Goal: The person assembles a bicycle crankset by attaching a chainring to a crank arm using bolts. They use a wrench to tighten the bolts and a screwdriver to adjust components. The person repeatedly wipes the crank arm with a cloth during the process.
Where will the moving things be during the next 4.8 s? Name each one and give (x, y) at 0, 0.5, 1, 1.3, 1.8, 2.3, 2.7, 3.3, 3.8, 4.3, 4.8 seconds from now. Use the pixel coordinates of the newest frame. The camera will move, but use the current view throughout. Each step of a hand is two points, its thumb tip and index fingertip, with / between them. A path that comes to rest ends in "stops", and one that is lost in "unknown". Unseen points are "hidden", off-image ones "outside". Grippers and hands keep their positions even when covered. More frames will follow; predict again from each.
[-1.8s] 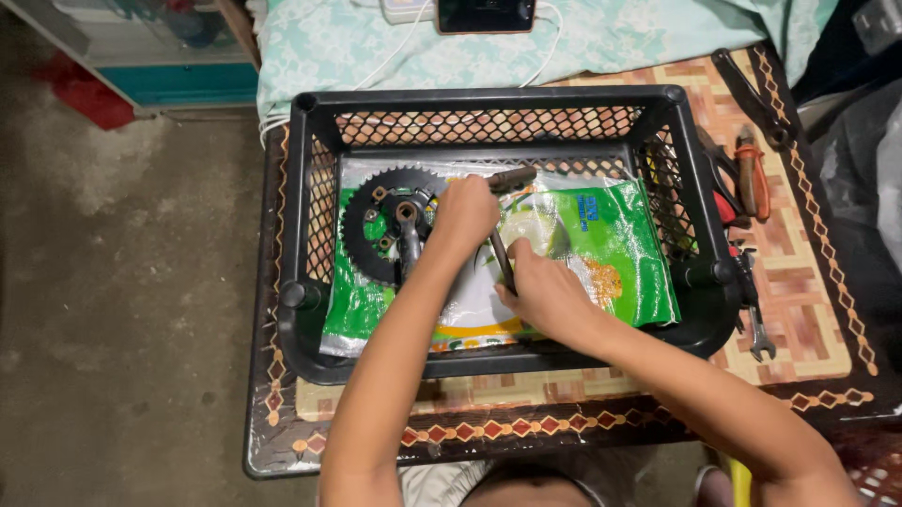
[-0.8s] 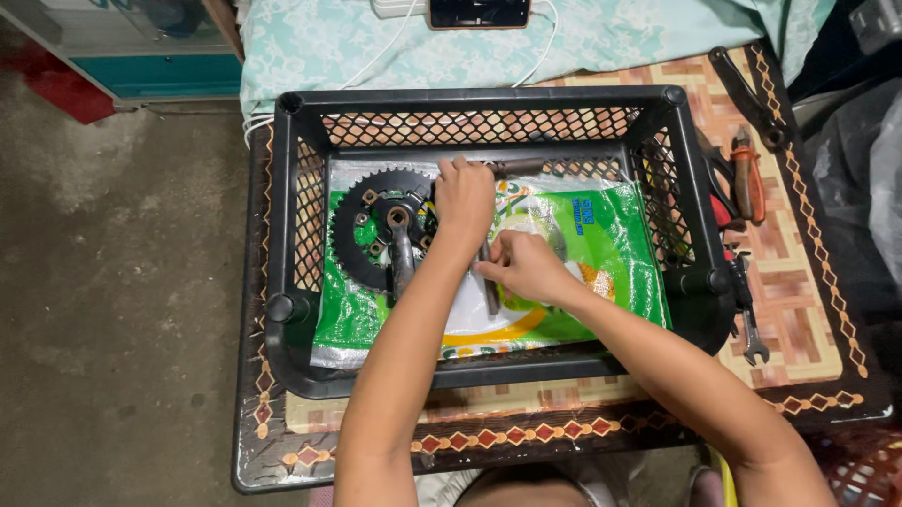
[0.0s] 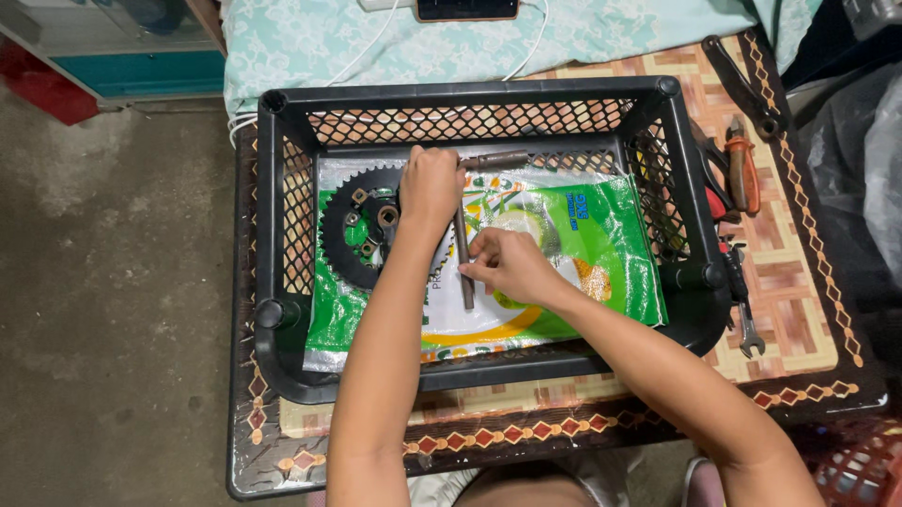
large rusty L-shaped socket wrench: (461, 230) (457, 233) (463, 206) stops
loose black crank arm: (740, 85) (740, 85) (740, 85) (749, 79) (744, 90) (680, 114) (482, 234) (437, 243) (424, 238) (439, 246) (439, 246)
left hand: (462, 172)/(453, 167) (458, 174)/(449, 169) (560, 219)/(562, 190) (648, 222)/(671, 178) (552, 221)/(550, 205) (511, 202)/(494, 126) (448, 284)/(429, 280) (450, 303)/(450, 310) (444, 284)/(449, 291) (517, 228)/(520, 208) (521, 220)/(524, 207)
right hand: (464, 268)/(476, 260) (461, 274)/(470, 259) (735, 151)/(737, 140) (778, 136)/(794, 115) (772, 124)/(784, 120) (759, 144)/(757, 124) (541, 173)/(522, 143) (422, 184)/(424, 181) (439, 186)/(440, 169) (769, 188)/(773, 181) (739, 206)/(749, 201)

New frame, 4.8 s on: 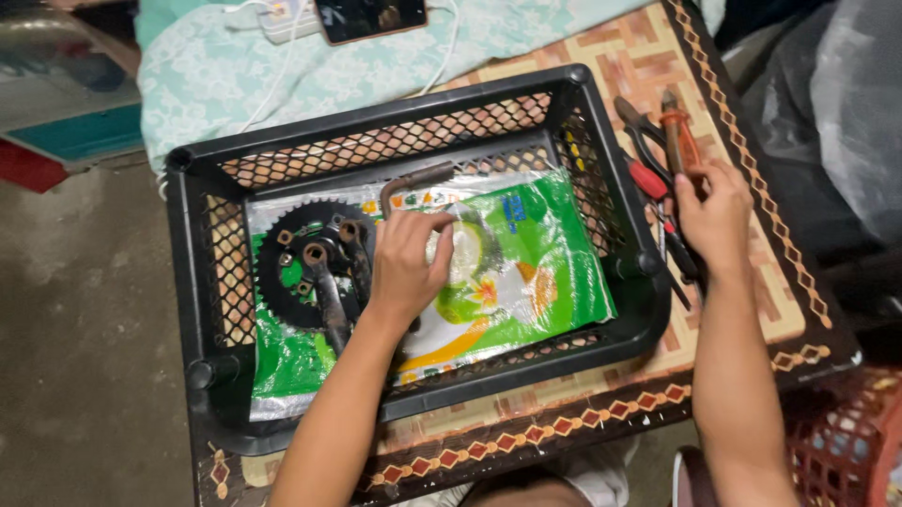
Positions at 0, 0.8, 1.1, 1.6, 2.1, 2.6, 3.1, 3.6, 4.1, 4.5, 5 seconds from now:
medium dark hex key: (674, 279) (674, 279) (674, 279) (674, 279) (674, 279) (674, 279) hidden hidden hidden (660, 230) (697, 222)
stubby black and red screwdriver: (681, 251) (681, 251) (681, 251) (700, 248) (717, 219) (715, 217) (712, 225) stops
left hand: (448, 233)/(447, 220) (453, 231)/(450, 216) (460, 235)/(458, 220) (463, 237)/(462, 221) (474, 244)/(474, 231) (580, 297)/(592, 262) (564, 258)/(556, 239) (525, 248)/(520, 235) (521, 251)/(515, 239) (512, 253)/(504, 250) (458, 210)/(444, 209)
right hand: (684, 178)/(693, 172) (702, 191)/(709, 191) (712, 213)/(720, 212) (695, 223)/(696, 221) (706, 219)/(726, 215) (697, 231)/(705, 222) (674, 247)/(680, 243) (699, 228)/(711, 225) (659, 240)/(678, 241) (660, 253)/(678, 254) (692, 227)/(699, 225)

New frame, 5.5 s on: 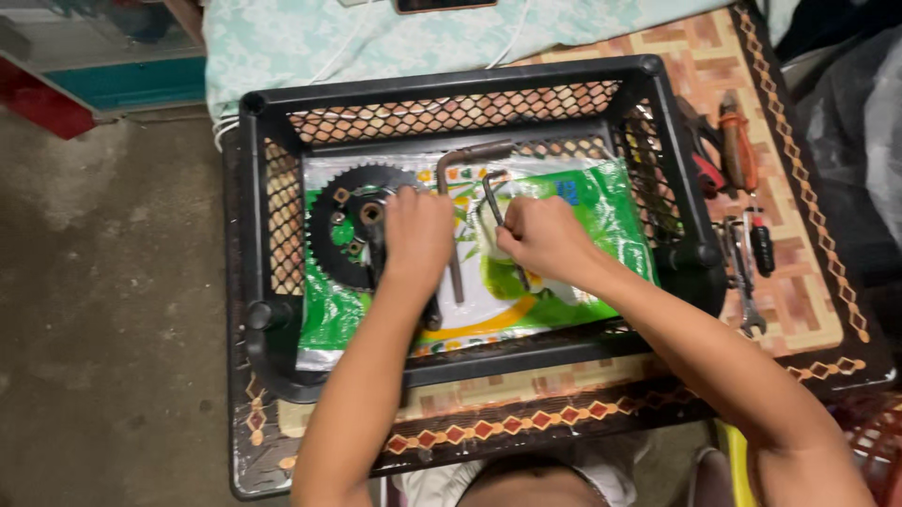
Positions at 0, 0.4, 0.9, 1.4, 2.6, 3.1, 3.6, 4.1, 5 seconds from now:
medium dark hex key: (500, 223) (472, 244) (464, 238) (463, 258) hidden hidden hidden (457, 276) (457, 276)
thin long hex key: (723, 253) (723, 253) (723, 253) (723, 253) (723, 253) (723, 253) (723, 253) (723, 253) (690, 286)
stubby black and red screwdriver: (761, 246) (761, 246) (761, 246) (761, 246) (761, 246) (761, 246) (761, 246) (774, 248) (819, 261)
left hand: (436, 215)/(437, 214) (442, 220)/(438, 204) (450, 229)/(442, 208) (453, 233)/(449, 204) (509, 237)/(511, 194) (542, 237)/(548, 199) (534, 235)/(541, 207) (651, 253)/(676, 216) (766, 254)/(753, 254)
right hand: (496, 231)/(511, 232) (476, 257)/(492, 257) (467, 240)/(474, 237) (467, 257)/(474, 260) (524, 233)/(523, 219) (755, 249)/(759, 241) (719, 268)/(733, 265) (786, 252)/(799, 245) (815, 271)/(832, 269)

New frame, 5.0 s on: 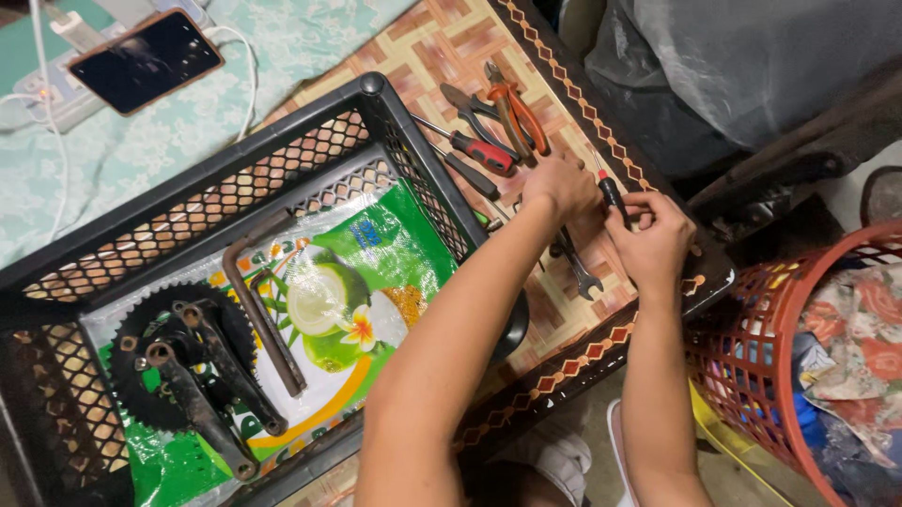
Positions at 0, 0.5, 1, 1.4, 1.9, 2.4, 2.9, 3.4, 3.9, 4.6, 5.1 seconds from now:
thin long hex key: (536, 253) (523, 243) (346, 328) (293, 344) (276, 345) (283, 356) (284, 355) (284, 354) (278, 353) (270, 351) (270, 351)
stubby black and red screwdriver: (613, 199) (574, 214) (559, 221) stops
left hand: (580, 202)/(573, 202) (549, 184)/(562, 170) (316, 321)/(325, 315) (257, 340)/(255, 336) (205, 340)/(216, 331) (242, 340)/(246, 334) (245, 337)/(253, 329) (248, 340)/(255, 329) (267, 349)/(257, 353) (385, 348)/(374, 318) (529, 201)/(512, 189)
right hand: (612, 211)/(625, 203) (581, 231)/(593, 218) (465, 285)/(466, 276) (285, 357)/(303, 347) (290, 363)/(307, 366) (300, 392)/(299, 365) (298, 390)/(296, 367) (295, 397)/(294, 371) (317, 332)/(316, 320) (552, 199)/(557, 194) (538, 235)/(542, 225)

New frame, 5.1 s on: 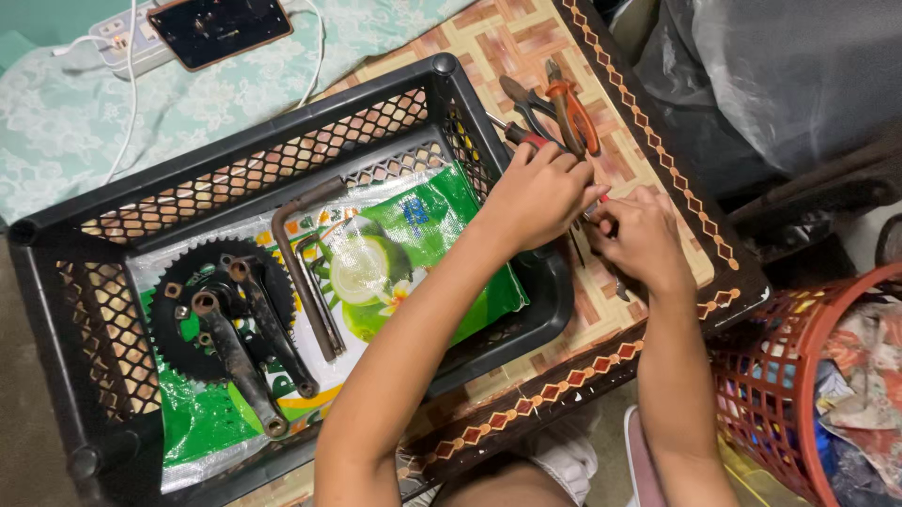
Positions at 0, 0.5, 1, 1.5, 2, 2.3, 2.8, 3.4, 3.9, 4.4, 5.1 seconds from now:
small thin hex key: (589, 230) (584, 193) (456, 251) (342, 304) (324, 305) (314, 296) (320, 305) (315, 301) (321, 298) (323, 298) (330, 297)
left hand: (601, 191)/(583, 179) (568, 201)/(547, 186) (419, 212)/(418, 207) (300, 265)/(293, 258) (295, 283)/(283, 276) (290, 281)/(290, 278) (281, 282)/(292, 268) (288, 277)/(300, 263) (295, 273)/(303, 267) stops
right hand: (591, 231)/(597, 222) (589, 214)/(598, 204) (437, 272)/(442, 258) (343, 309)/(358, 310) (325, 307)/(346, 314) (319, 305)/(336, 310) (336, 319)/(337, 309) (316, 276)/(310, 266) (322, 270)/(318, 264) (325, 270)/(320, 258) (333, 270)/(340, 266)

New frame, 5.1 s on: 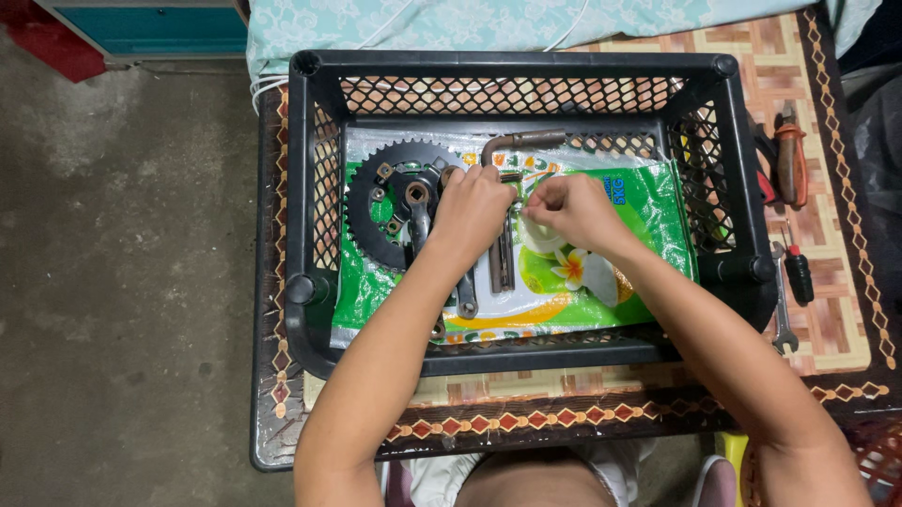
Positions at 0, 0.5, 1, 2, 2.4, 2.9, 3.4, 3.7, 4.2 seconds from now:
small thin hex key: (513, 237) (578, 254) hidden hidden hidden hidden hidden hidden (590, 257)
stubby black and red screwdriver: (798, 275) (798, 275) (798, 275) (798, 275) (798, 275) (825, 243) hidden hidden hidden
left hand: (498, 204)/(506, 202) (561, 227)/(563, 221) (717, 205)/(690, 197) (687, 226)/(665, 224) (721, 238)/(709, 225) (788, 106)/(811, 91) (750, 157)/(736, 144) (756, 155)/(751, 145) (859, 237)/outside
right hand: (526, 212)/(532, 212) (602, 221)/(609, 214) (841, 200)/(843, 194) (782, 298)/(777, 297) (823, 285)/(824, 277) (837, 227)/(846, 219) (794, 233)/(812, 213) (759, 250)/(766, 242) (756, 274)/(751, 263)

